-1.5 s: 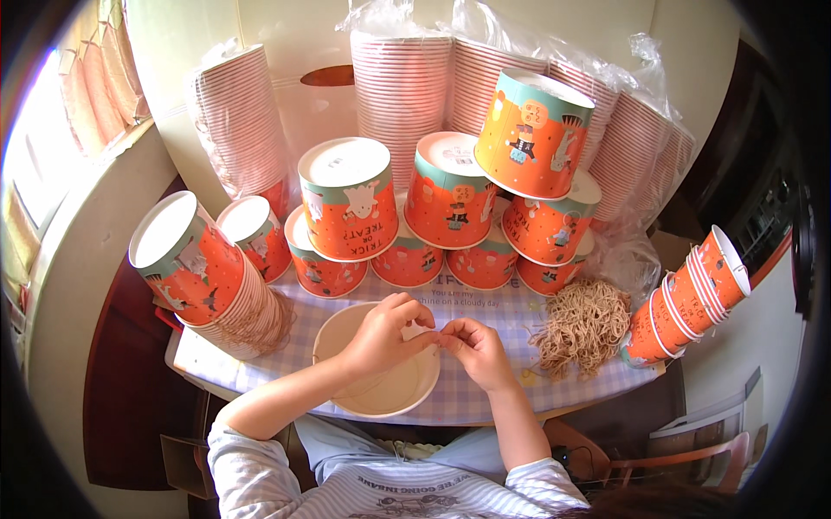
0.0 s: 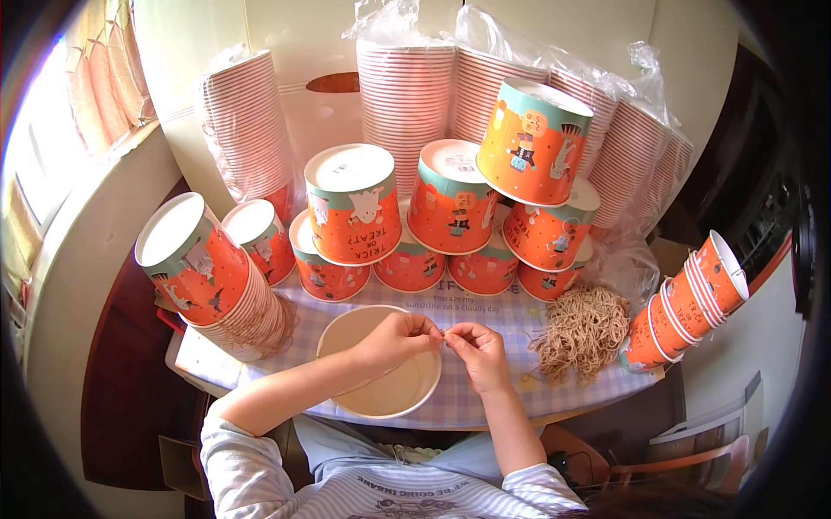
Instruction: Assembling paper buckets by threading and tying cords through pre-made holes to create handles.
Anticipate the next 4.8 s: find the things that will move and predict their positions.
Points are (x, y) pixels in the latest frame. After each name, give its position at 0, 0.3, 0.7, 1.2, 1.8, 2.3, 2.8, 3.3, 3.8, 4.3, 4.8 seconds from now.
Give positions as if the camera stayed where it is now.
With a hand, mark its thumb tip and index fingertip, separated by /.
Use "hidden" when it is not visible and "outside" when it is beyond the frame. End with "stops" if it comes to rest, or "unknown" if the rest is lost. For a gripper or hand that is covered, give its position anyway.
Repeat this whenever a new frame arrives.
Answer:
thin tan cord: (441, 337) (442, 336) (441, 336) (447, 355) (446, 347) (447, 347) (446, 345) (447, 342) (450, 345) (446, 356) (443, 405)
left hand: (438, 341)/(439, 343) (439, 339)/(438, 341) (437, 345)/(436, 350) (440, 362)/(441, 357) (439, 357)/(440, 354) (440, 361)/(442, 356) (439, 347)/(439, 343) (444, 345)/(438, 341) (452, 338)/(446, 335) (467, 333)/(461, 333) (438, 437)/(442, 434)
right hand: (448, 335)/(447, 331) (449, 335)/(449, 333) (450, 333)/(451, 331) (469, 341)/(461, 332) (454, 353)/(452, 346) (454, 347)/(456, 345) (463, 344)/(461, 342) (449, 348)/(451, 340) (448, 350)/(450, 345) (430, 362)/(433, 356) (426, 381)/(430, 375)

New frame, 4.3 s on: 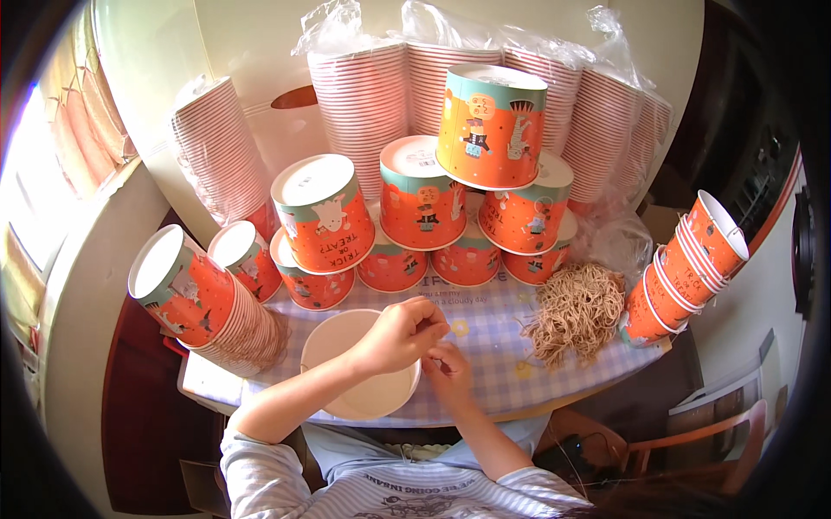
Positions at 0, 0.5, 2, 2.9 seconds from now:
orange paper bucket with white interior: (362, 367) (359, 372) (354, 379) (266, 299)
thin tan cord: (430, 353) (432, 402) (354, 451) hidden
left hand: (444, 329)/(438, 329) (426, 435)/(429, 432) (366, 457)/(351, 459) (256, 384)/(250, 378)
right hand: (419, 360)/(421, 354) (417, 379)/(420, 373) (425, 397)/(427, 387) (349, 423)/(336, 389)

